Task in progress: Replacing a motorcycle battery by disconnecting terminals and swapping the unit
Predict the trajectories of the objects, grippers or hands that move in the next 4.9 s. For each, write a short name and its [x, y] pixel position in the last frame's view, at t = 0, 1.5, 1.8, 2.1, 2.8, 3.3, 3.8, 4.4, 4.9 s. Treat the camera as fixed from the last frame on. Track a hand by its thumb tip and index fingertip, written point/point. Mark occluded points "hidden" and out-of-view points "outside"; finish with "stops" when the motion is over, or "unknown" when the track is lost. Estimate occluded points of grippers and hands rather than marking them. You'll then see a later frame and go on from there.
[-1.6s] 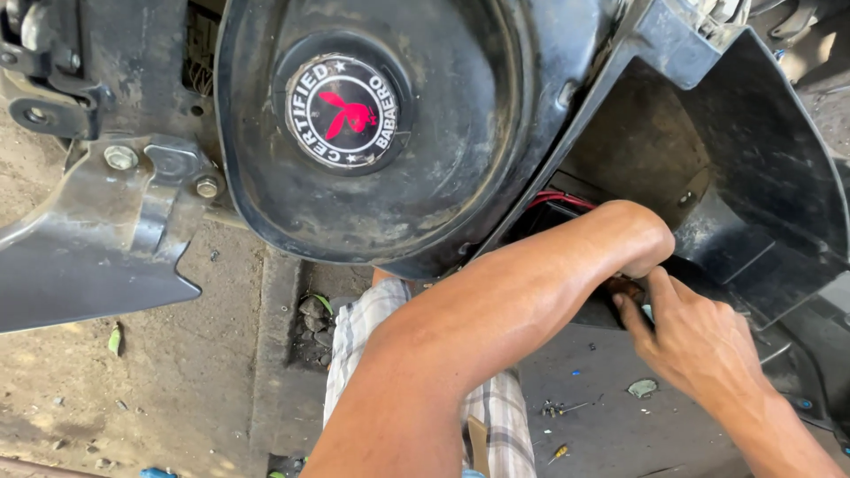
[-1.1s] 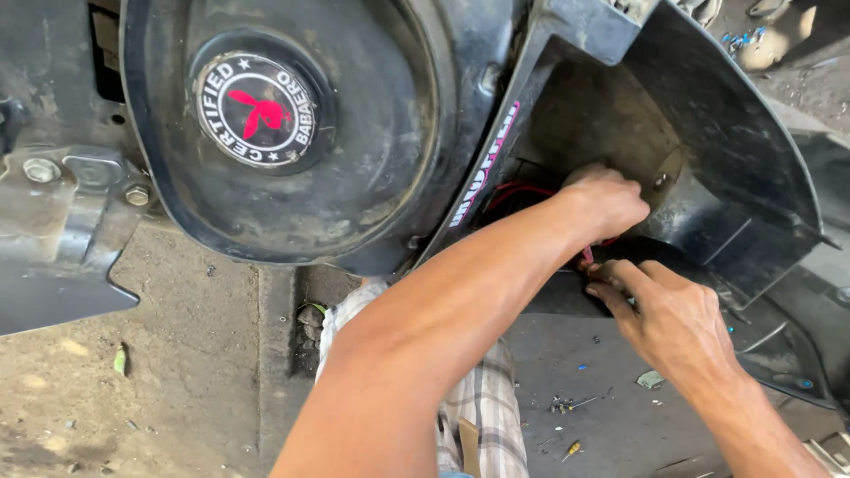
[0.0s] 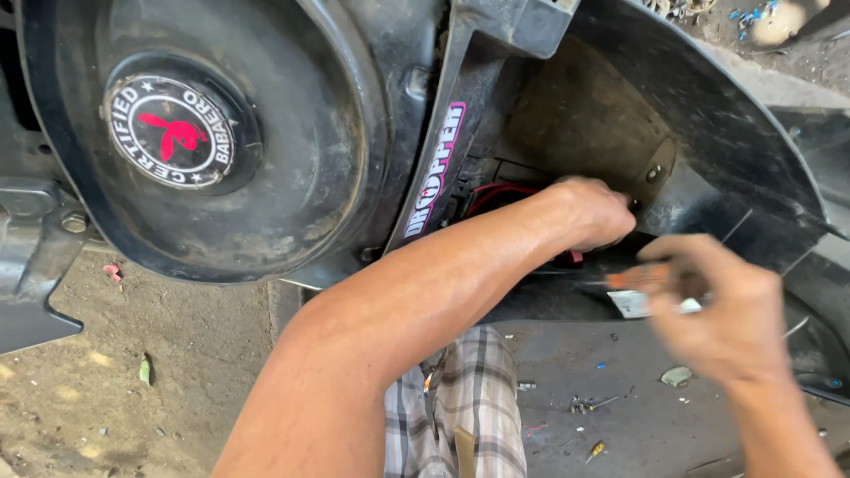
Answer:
orange-handled screwdriver: [644, 279] [635, 286] [608, 268] [577, 273] [589, 287] [594, 271] [582, 275] stops
left hand: [593, 237]/[610, 228] [611, 239]/[618, 220] [603, 233]/[615, 219] [599, 229]/[611, 219] [598, 233]/[626, 216] [599, 234]/[624, 221] [598, 231]/[621, 220] [601, 234]/[624, 218] [607, 239]/[627, 218]
right hand: [656, 283]/[645, 257] [626, 283]/[610, 263] [623, 294]/[615, 264] [588, 296]/[579, 268] [565, 307]/[571, 274] [589, 280]/[602, 251] [578, 283]/[611, 294] [580, 285]/[623, 304] [586, 292]/[599, 276]

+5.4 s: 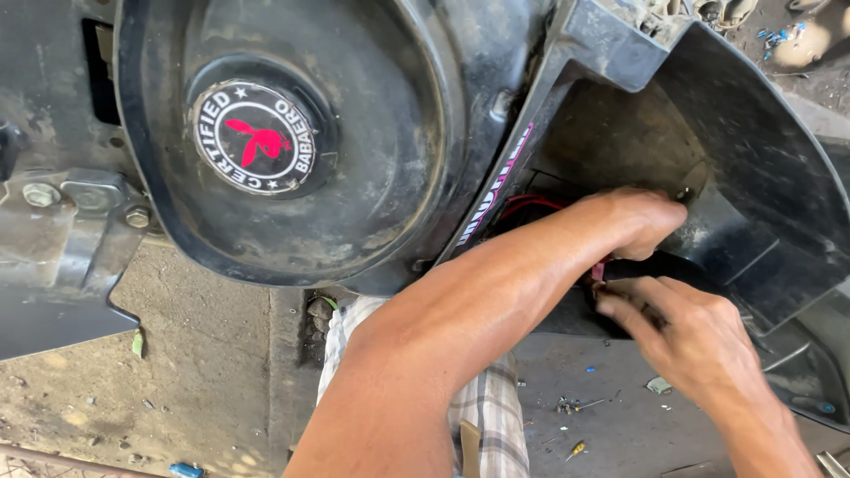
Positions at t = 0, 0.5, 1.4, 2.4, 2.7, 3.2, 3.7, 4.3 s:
orange-handled screwdriver: [614, 291] [616, 289] hidden hidden hidden hidden [709, 270] [696, 278]
red battery cable with pale fuse holder: [537, 202] [538, 204] [574, 210] [566, 205] [566, 206] [565, 207] [536, 198] [575, 209]
left hand: [628, 257]/[653, 239] [636, 251]/[655, 241] [687, 241]/[678, 239] [646, 265]/[659, 235] [659, 241]/[656, 234] [636, 260]/[659, 233] [632, 237]/[648, 226] [613, 263]/[603, 245]
right hand: [606, 309]/[610, 289] [610, 309]/[626, 291] [604, 297]/[630, 299] [592, 286]/[613, 296] [596, 289]/[620, 291] [588, 284]/[617, 306] [727, 280]/[701, 288] [718, 288]/[698, 285]

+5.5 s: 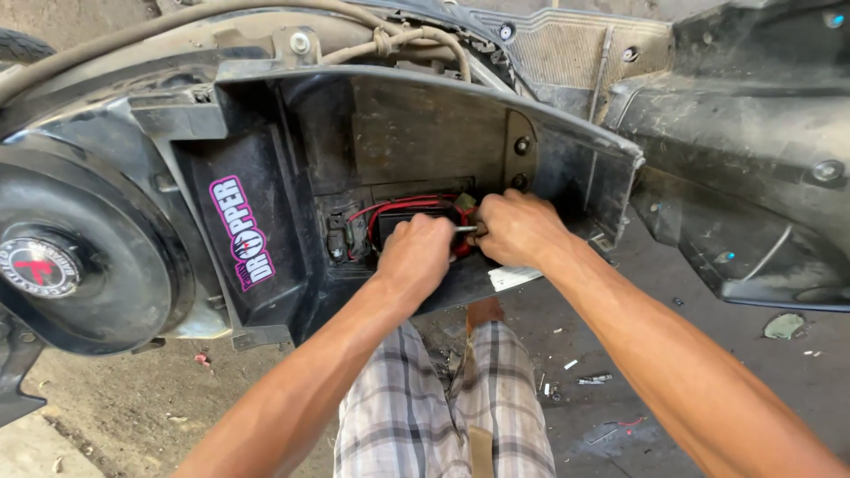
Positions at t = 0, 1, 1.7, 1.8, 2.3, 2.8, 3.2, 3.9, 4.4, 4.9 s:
orange-handled screwdriver: [473, 228] [463, 221] [520, 194] [535, 184] [487, 177] [498, 179] [497, 179] [495, 181] [500, 172] [495, 174]
red battery cable with pale fuse holder: [432, 203] [433, 200] [456, 203] [457, 205] [466, 202] [478, 205] [473, 216] [471, 208] stops
left hand: [438, 245]/[440, 249] [442, 244]/[439, 225] [456, 233]/[437, 221] [444, 224]/[433, 216] [453, 187]/[446, 182] [476, 202]/[486, 181] [465, 212]/[483, 197] [476, 224]/[479, 189] [479, 194]/[471, 184] [490, 193]/[489, 176]
right hand: [482, 239]/[490, 236] [474, 235]/[484, 229] [516, 210]/[524, 214] [519, 188]/[529, 217] [479, 197]/[494, 183] [488, 197]/[505, 204] [489, 191]/[497, 193] [494, 197]/[502, 200] [496, 190]/[508, 188] [494, 190]/[503, 185]

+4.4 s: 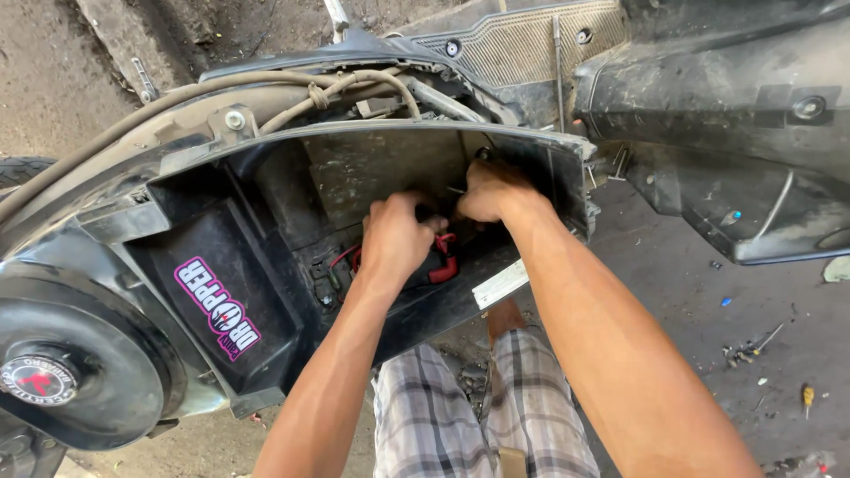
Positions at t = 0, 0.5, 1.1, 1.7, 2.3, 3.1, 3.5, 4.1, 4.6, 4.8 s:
orange-handled screwdriver: [461, 191] [457, 194] [457, 194] [453, 196] [449, 197] [441, 187] [427, 197] [439, 195] [437, 207] [431, 210]
left hand: [442, 219]/[434, 210] [447, 218]/[446, 200] [433, 201]/[436, 190] [434, 208]/[436, 195] [380, 202]/[383, 189] [394, 224]/[403, 210] [402, 230]/[414, 222] [418, 222]/[402, 219] [404, 235]/[395, 237] [410, 233]/[398, 236]
right hand: [459, 211]/[474, 205] [457, 212]/[470, 203] [464, 205]/[473, 203] [449, 212]/[468, 207] [445, 214]/[455, 221] [425, 221]/[453, 199] [417, 237]/[431, 220] [428, 226]/[448, 215] [432, 213]/[453, 218] [417, 224]/[439, 231]

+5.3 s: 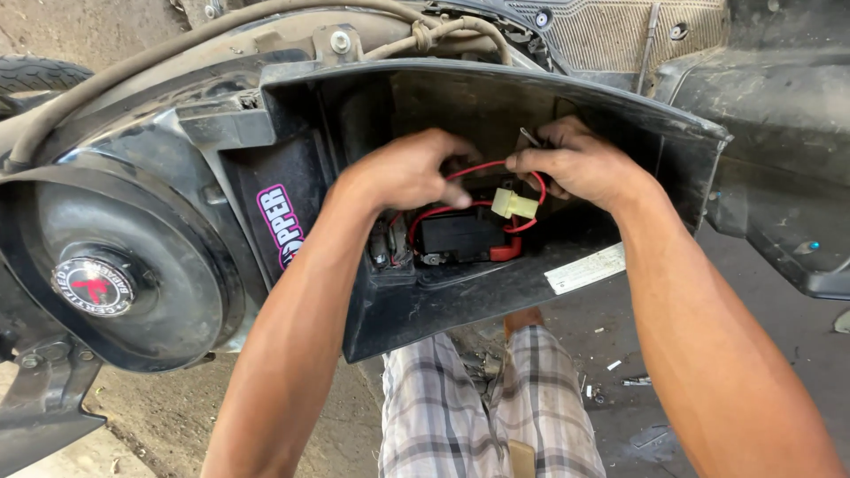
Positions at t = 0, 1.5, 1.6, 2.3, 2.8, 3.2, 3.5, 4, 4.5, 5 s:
orange-handled screwdriver: [534, 141] [502, 187] [502, 186] [523, 170] [521, 169] [510, 181] stops
red battery cable with pale fuse holder: [509, 200] [514, 231] [511, 232] [501, 204] [497, 205] [494, 205] stops
left hand: [472, 205]/[479, 163] [489, 204]/[478, 193] [485, 211]/[479, 192] [474, 199]/[479, 186] [438, 210]/[450, 187] [418, 209]/[426, 199] [424, 211]/[420, 200] [428, 209]/[432, 204] [427, 210]/[425, 199] [425, 208]/[430, 204]
right hand: [514, 162]/[532, 178] [486, 221]/[514, 210] [483, 217]/[510, 208] [502, 195]/[528, 185] [512, 191]/[511, 166] [500, 193]/[501, 190] [500, 193]/[497, 193] [509, 201]/[495, 192] stops

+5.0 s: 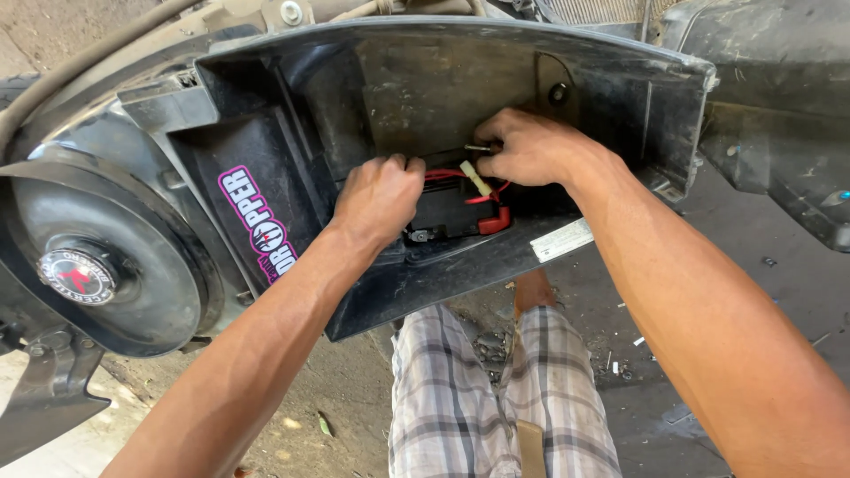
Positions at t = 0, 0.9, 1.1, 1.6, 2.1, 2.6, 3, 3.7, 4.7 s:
orange-handled screwdriver: [483, 147] [477, 141] [454, 166] [425, 170] [427, 166] [431, 169] [439, 166] [446, 162] [473, 160]
red battery cable with pale fuse holder: [473, 179] [477, 179] [459, 193] [418, 183] [417, 183] [420, 186] [423, 186] [432, 182] [462, 182]
left hand: [405, 182]/[411, 177] [418, 184]/[412, 164] [405, 163]/[396, 159] [402, 191]/[394, 174] [384, 204]/[387, 184] [370, 207]/[380, 201] [366, 190]/[367, 189] [406, 188]/[407, 183] [433, 180]/[433, 175]
right hand: [481, 166]/[476, 163] [452, 149]/[467, 140] [463, 183]/[465, 161] [445, 187]/[452, 173] [445, 187]/[451, 175] [451, 185]/[454, 172] [451, 186]/[457, 166] [459, 176]/[465, 165] [476, 174]/[490, 151]

